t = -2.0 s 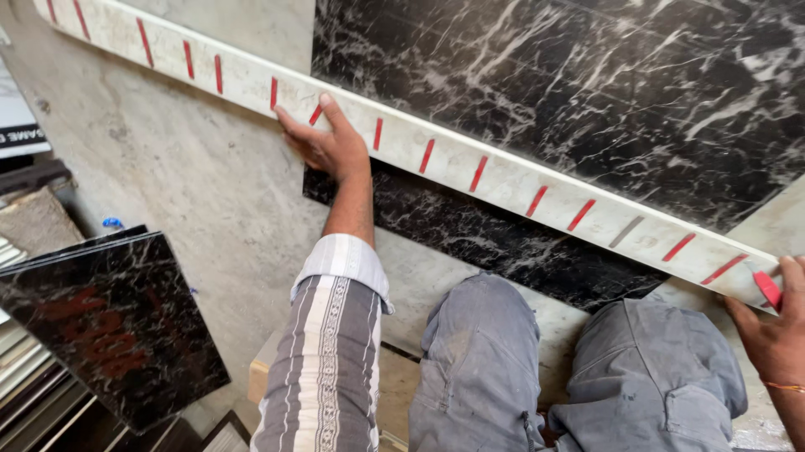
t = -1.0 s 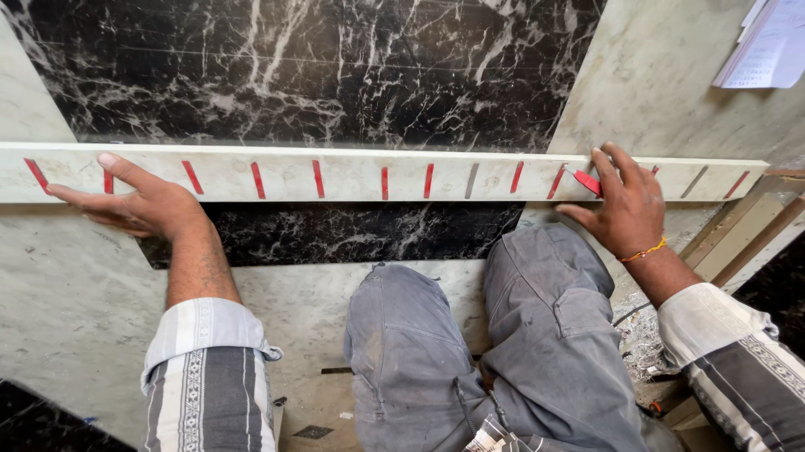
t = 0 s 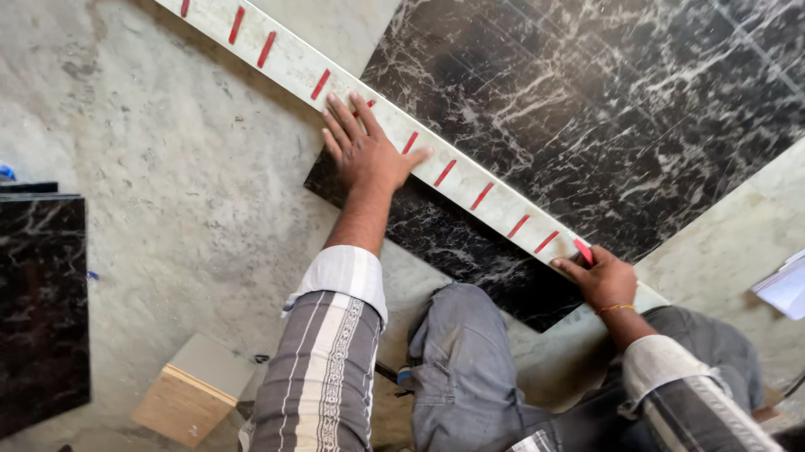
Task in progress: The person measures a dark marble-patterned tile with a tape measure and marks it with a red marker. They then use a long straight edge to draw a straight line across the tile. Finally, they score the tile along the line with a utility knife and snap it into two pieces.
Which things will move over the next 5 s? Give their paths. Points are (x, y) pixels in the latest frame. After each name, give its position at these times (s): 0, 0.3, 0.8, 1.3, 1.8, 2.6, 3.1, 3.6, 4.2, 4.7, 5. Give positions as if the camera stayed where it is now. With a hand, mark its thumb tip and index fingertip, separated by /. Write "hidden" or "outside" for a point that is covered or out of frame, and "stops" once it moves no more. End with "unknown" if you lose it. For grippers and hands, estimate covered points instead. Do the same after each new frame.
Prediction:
long white straight edge with red stripes: (434, 166) (436, 168) (450, 177) (455, 178) (454, 180) (455, 180) (453, 182) (440, 188) (456, 182) stops
red utility knife: (584, 251) (578, 246) (466, 131) (387, 87) (382, 87) (379, 89) (510, 192) (631, 286) (631, 256) (387, 91) (382, 90)
left hand: (425, 149)/(346, 95) (435, 160)/(350, 96) (440, 162)/(352, 96) (444, 165)/(359, 92) (446, 163)/(360, 91) (443, 166)/(360, 96) (431, 164)/(346, 97) (407, 161)/(328, 98) (436, 160)/(351, 93) (441, 164)/(353, 93) (443, 164)/(355, 92)
right hand: (557, 264)/(582, 266) (551, 261)/(579, 264) (471, 142)/(481, 145) (397, 100)/(409, 92) (395, 100)/(409, 93) (392, 107)/(410, 96) (529, 203)/(537, 200) (650, 301)/(658, 296) (635, 262)/(642, 258) (400, 105)/(411, 95) (398, 102)/(408, 92)

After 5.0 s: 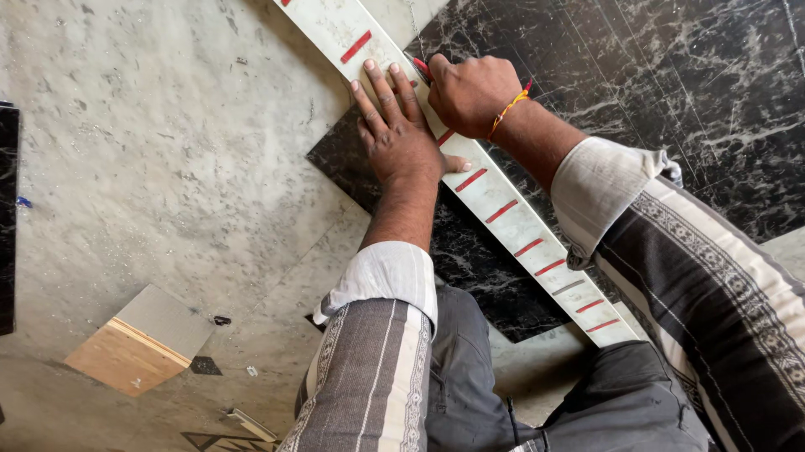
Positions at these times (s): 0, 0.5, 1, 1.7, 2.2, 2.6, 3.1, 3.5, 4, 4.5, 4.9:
long white straight edge with red stripes: (478, 188) (486, 193) (485, 198) (477, 202) (550, 271) outside outside outside outside outside outside
red utility knife: (421, 68) (418, 67) (625, 323) (573, 255) (588, 261) (727, 413) outside outside outside outside (677, 316)
large black marble-patterned tile: (616, 113) (616, 113) (616, 113) (616, 113) (616, 113) (616, 113) (616, 113) (616, 113) (720, 157) (623, 136) (597, 168)
left hand: (469, 168)/(392, 65) (467, 166)/(388, 66) (442, 158)/(365, 61) (459, 174)/(404, 108) (423, 259)/(403, 205) (566, 255)/(572, 228) outside (777, 446)/(779, 387) (570, 300)/(547, 280) (494, 295)/(447, 281) (499, 296)/(455, 279)
right hand: (436, 87)/(449, 78) (434, 89)/(448, 77) (630, 330)/(632, 320) (538, 282)/(577, 243) (559, 277)/(587, 249) (658, 414)/(699, 361) outside/(745, 433) outside/(802, 400) outside/(794, 343) outside/(797, 356) (664, 316)/(667, 316)

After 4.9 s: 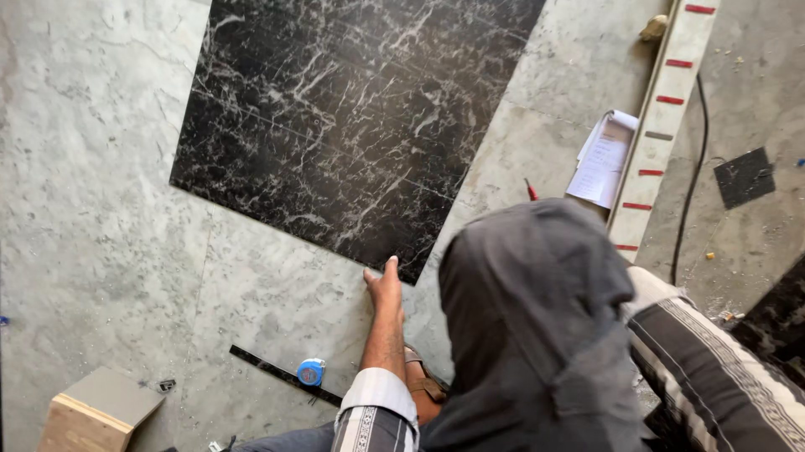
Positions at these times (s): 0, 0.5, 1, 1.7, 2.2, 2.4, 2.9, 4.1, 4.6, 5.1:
red utility knife: (532, 192) (495, 211) stops
large black marble-patterned tile: (352, 100) (349, 111) (338, 124) (302, 129) (226, 85) (201, 102) (234, 132) (171, 175) (177, 154) (182, 197)
left hand: (395, 258)/(365, 269) (367, 256)/(375, 261) (325, 281)/(332, 284) (288, 263)/(315, 230) (236, 271)/(241, 241) (216, 280)/(216, 252) (222, 306)/(149, 269) outside outside outside
right hand: (541, 206)/(551, 208) (486, 149)/(484, 141) (439, 172)/(458, 175) (362, 154)/(357, 168) (283, 177)/(269, 188) (275, 198)/(258, 207) (317, 309)/(310, 300) unknown

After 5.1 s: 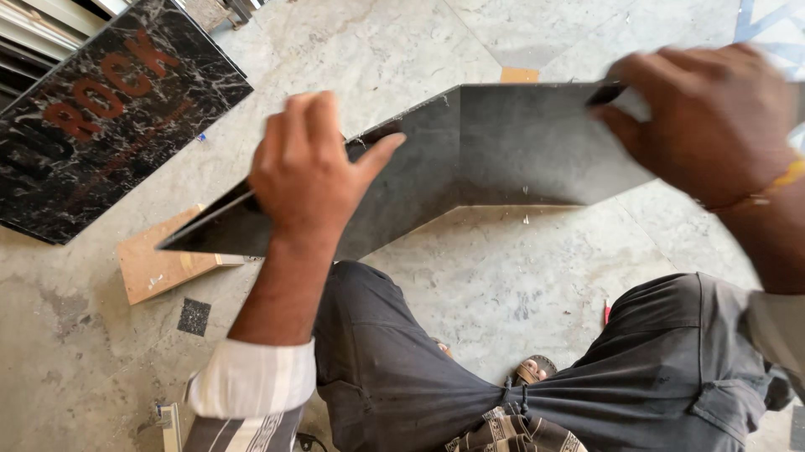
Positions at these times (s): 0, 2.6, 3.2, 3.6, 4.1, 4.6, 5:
red utility knife: (606, 314) (592, 334) (546, 82) (521, 83) (519, 80) (502, 233) (481, 227)
large black marble-patterned tile: (478, 151) (392, 167) (423, 137) (428, 130) (429, 127) (415, 127) (405, 139)
left hand: (398, 134)/(324, 110) (356, 184)/(318, 137) (409, 119)/(351, 91) (408, 110)/(348, 84) (408, 106)/(349, 83) (388, 107)/(334, 75) (364, 143)/(317, 113)
right hand: (603, 113)/(627, 87) (595, 347)/(604, 338) (554, 101)/(542, 97) (521, 97)/(514, 78) (521, 98)/(514, 76) (503, 232)/(501, 232) (487, 232)/(483, 225)

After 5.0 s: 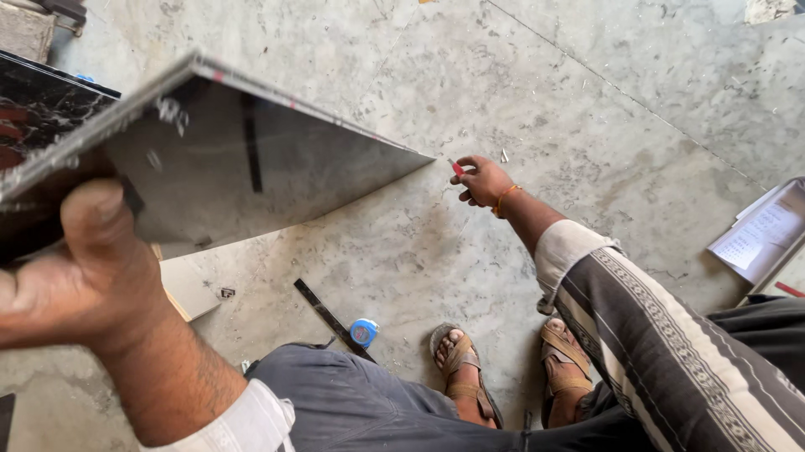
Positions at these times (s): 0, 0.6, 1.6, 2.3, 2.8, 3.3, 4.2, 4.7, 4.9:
red utility knife: (458, 169) (445, 171) (443, 169) (420, 147) (596, 102) (537, 111) hidden hidden (459, 136)
large black marble-patterned tile: (239, 157) (229, 173) (232, 173) (231, 151) (215, 157) (292, 189) (214, 157) (257, 166) (290, 166)
left hand: (150, 212)/(58, 188) (136, 238)/(48, 214) (130, 230)/(40, 206) (148, 160)/(31, 154) (146, 109)/(45, 108) (118, 60)/(102, 63) outside (243, 242)/(94, 103) (289, 140)/(170, 78)
right hand: (464, 177)/(459, 166) (448, 174)/(445, 165) (445, 173)/(442, 163) (431, 155)/(423, 133) (604, 99)/(586, 61) (549, 122)/(531, 100) (361, 185)/(355, 160) (395, 178)/(397, 164) (433, 178)/(472, 151)

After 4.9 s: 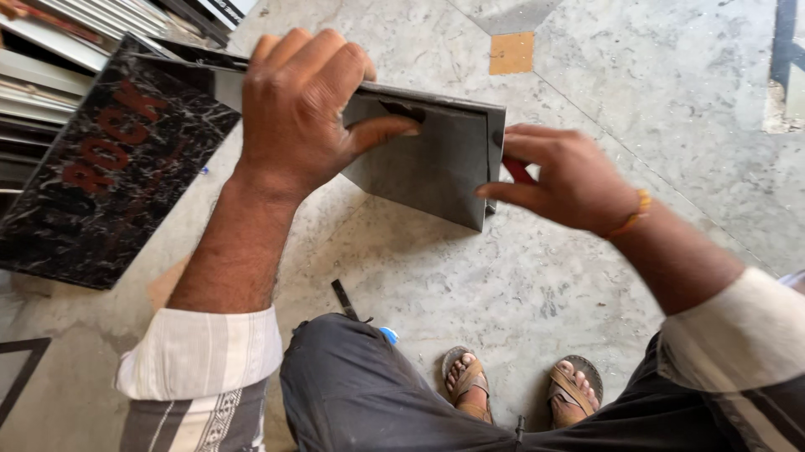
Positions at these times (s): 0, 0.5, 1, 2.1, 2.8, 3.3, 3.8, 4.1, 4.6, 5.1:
red utility knife: (516, 168) (534, 130) (528, 125) (520, 216) (499, 221) (500, 220) (501, 230) (511, 220) (639, 116) (564, 82)
large black marble-patterned tile: (409, 157) (417, 154) (423, 151) (409, 147) (410, 155) (410, 154) (417, 150) (418, 151) (397, 153) (381, 181)
left hand: (415, 139)/(356, 91) (411, 137)/(347, 92) (407, 139)/(346, 92) (349, 148)/(308, 96) (340, 175)/(301, 131) (343, 165)/(302, 127) (382, 144)/(318, 98) (398, 137)/(337, 96) (425, 124)/(359, 89) (398, 156)/(352, 82)
right hand: (491, 195)/(523, 181) (530, 142)/(522, 110) (525, 140)/(511, 108) (526, 221)/(523, 209) (505, 232)/(501, 217) (504, 231)/(502, 215) (499, 225)/(501, 209) (511, 216)/(509, 194) (582, 154)/(580, 112) (492, 125)/(487, 110)

